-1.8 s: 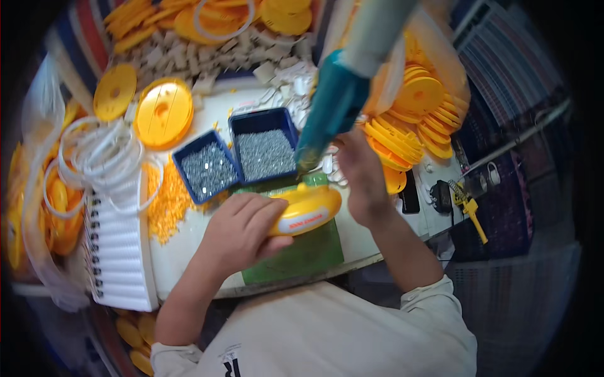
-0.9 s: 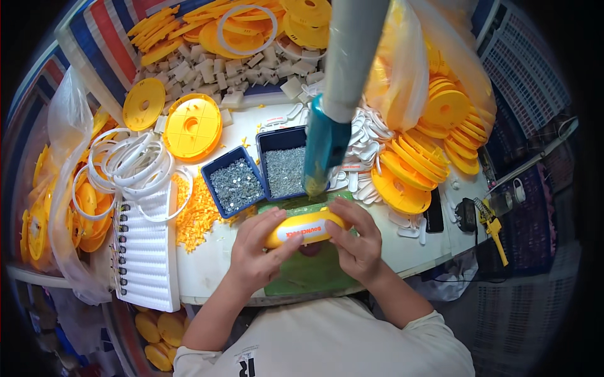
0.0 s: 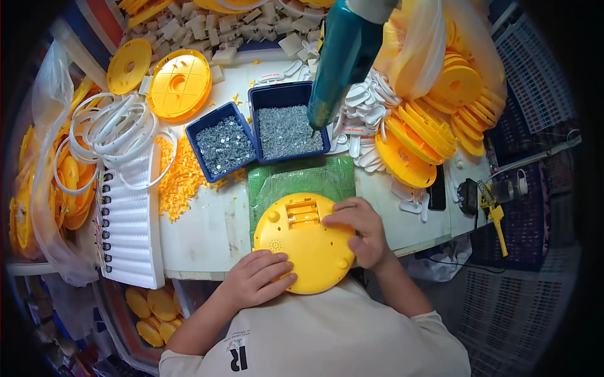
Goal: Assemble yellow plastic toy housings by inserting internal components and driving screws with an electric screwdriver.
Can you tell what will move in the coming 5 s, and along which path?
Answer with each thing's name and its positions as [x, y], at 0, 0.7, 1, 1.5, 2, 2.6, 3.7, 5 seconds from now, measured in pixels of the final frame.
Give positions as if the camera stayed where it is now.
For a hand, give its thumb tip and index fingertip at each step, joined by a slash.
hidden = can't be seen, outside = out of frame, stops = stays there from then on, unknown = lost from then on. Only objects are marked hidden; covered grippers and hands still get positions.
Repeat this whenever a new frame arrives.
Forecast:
assembled yellow toy housing: [304, 243] [291, 247] [289, 260] [254, 265] [149, 314] [169, 265] hidden hidden
left hand: [286, 283]/[291, 278] [272, 246]/[261, 208] [251, 216]/[261, 215] [208, 239]/[218, 219] [156, 333]/[158, 321] [165, 275]/[172, 276] [86, 198]/[82, 193] [56, 200]/[51, 197]
right hand: [353, 239]/[334, 215] [320, 235]/[314, 197] [292, 204]/[284, 207] [280, 188]/[257, 200] [230, 252]/[231, 251] [240, 245]/[242, 244] [291, 219]/[290, 219] [299, 224]/[298, 225]

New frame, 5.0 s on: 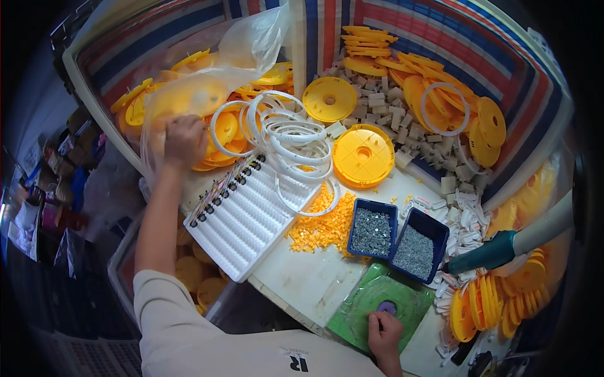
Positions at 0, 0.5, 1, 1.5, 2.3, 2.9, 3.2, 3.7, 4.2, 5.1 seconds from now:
yellow housing base with motor and speaker: hidden hidden hidden [345, 260] [381, 313] [393, 311] [391, 313] [383, 315] [380, 321] [381, 322]
small green circuit board: hidden hidden hidden [367, 198] [342, 301] [349, 303] [354, 303] [354, 305] [352, 312] [351, 310]
left hand: [201, 132]/[199, 125] [136, 85]/[138, 80] [144, 96]/[141, 92] [307, 309]/[316, 309] [333, 332]/[349, 331] [339, 310]/[351, 294] [343, 307]/[350, 294] [352, 306]/[356, 300] [346, 316]/[351, 312] [345, 305]/[350, 298]
right hand: [373, 317]/[371, 316] [373, 318]/[371, 318] [371, 317]/[370, 318] [373, 326]/[373, 315] [405, 297]/[407, 289] [357, 313]/[362, 300] [360, 312]/[365, 297] [387, 317]/[391, 312] [365, 319]/[377, 308] [355, 317]/[362, 304]

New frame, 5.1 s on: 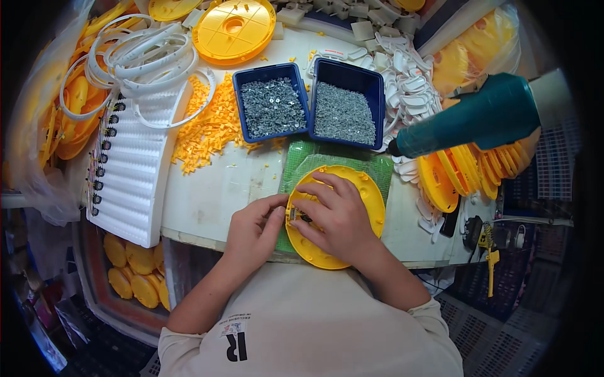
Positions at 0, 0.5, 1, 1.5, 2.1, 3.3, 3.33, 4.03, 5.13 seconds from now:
yellow housing base with motor and speaker: [336, 217] [343, 215] [351, 215] [349, 216] [348, 216] [343, 216] [345, 217] [372, 184] [372, 184]
yellow housing cover with center hole: [234, 28] [234, 28] [234, 28] [234, 28] [234, 28] [234, 28] [234, 28] [234, 27] outside
left hand: [281, 212]/[284, 199] [284, 219]/[309, 207] [279, 217]/[305, 208] [278, 215]/[300, 202] [303, 235]/[301, 197] [306, 239]/[307, 196] [302, 232]/[304, 189] [233, 61]/[230, 53] [247, 70]/[274, 46]
right hand: [300, 222]/[300, 203] [338, 228]/[343, 202] [338, 222]/[342, 196] [410, 115]/[411, 104] [417, 133]/[418, 134] [358, 178]/[359, 169] [366, 180]/[367, 171] [379, 241]/[380, 235] [369, 223]/[384, 207]

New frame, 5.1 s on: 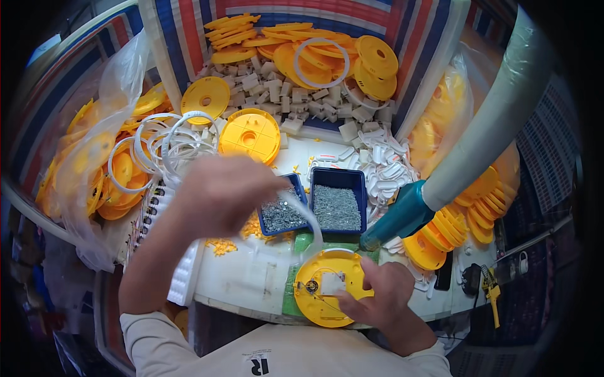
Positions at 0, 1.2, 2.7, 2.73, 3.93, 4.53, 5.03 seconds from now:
yellow housing base with motor and speaker: [332, 288] [332, 288] [332, 288] [332, 288] [332, 288] [332, 288] [320, 291]
yellow housing cover with center hole: [249, 137] [305, 250] [312, 303] [312, 304] [326, 292] [306, 258] [329, 280]
white plastic ring: [276, 236] [300, 266] [324, 312] [321, 312] [322, 299] [305, 257] [327, 281]
left hand: [265, 196]/[278, 185] [245, 278]/[253, 282] [267, 271]/[283, 270] [266, 270]/[282, 270] [287, 282]/[293, 267] [251, 246]/[266, 241] [278, 256]/[291, 252]
right hand: [349, 283]/[353, 270] [343, 268]/[340, 246] [361, 276]/[360, 269] [360, 276]/[359, 270] [360, 275]/[361, 276] [336, 296]/[330, 277] [372, 273]/[355, 263]

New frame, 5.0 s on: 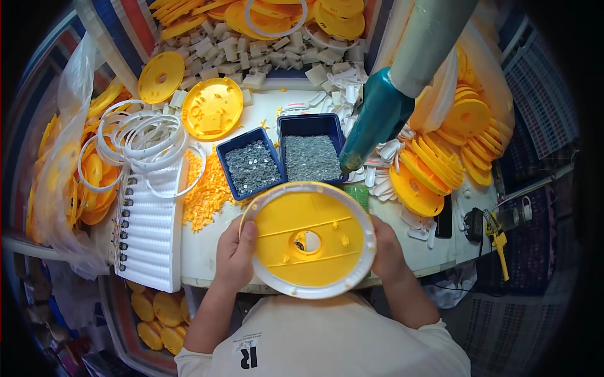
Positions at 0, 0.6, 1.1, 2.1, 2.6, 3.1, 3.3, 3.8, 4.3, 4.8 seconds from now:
yellow housing base with motor and speaker: [303, 236] [286, 257] [289, 265] [325, 226] [323, 241] [316, 230] stops
yellow housing cover with center hole: [307, 240] [330, 244] [325, 245] [333, 247] [323, 266] hidden hidden hidden hidden hidden
curved white label insert: hidden hidden hidden [319, 208] [329, 239] hidden hidden hidden hidden hidden
left hand: [247, 222]/[264, 214] [275, 242]/[275, 227] [280, 248]/[284, 229] [315, 250]/[300, 221] [299, 264]/[292, 232] [281, 261]/[296, 249] [286, 265]/[296, 253] [288, 212]/[291, 196] [302, 166]/[298, 160] [297, 179]/[295, 175]
right hand: [357, 226]/[338, 217] [339, 262]/[345, 248] [331, 258]/[334, 235] [348, 253]/[359, 228] [346, 253]/[346, 232] [343, 268]/[344, 253] [348, 244]/[345, 235] [325, 154]/[324, 150] [333, 170]/[336, 165] [342, 227]/[344, 222]

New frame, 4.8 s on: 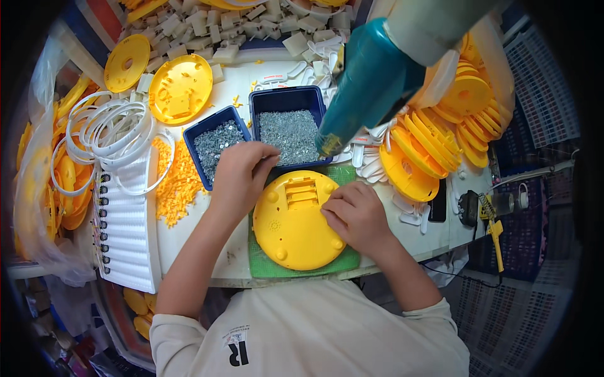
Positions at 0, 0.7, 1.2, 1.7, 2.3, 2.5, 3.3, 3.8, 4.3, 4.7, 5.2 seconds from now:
left hand: [275, 163]/[273, 158] [283, 244]/[279, 239] [278, 150]/[278, 142] [275, 148]/[271, 143] [263, 179]/[261, 175] [269, 183]/[269, 180] [269, 148]/[268, 140] [268, 150]/[268, 144] [270, 148]/[267, 143] [244, 186]/[240, 184] [242, 218]/[241, 215]
right hand: [327, 215]/[330, 209] [296, 138]/[299, 130] [311, 137]/[309, 132] [326, 171]/[326, 169] [328, 179]/[327, 177] [328, 174]/[325, 170] [306, 139]/[305, 134] [329, 161]/[333, 157] [361, 209]/[357, 203] [362, 211]/[359, 204] [358, 214]/[356, 211]

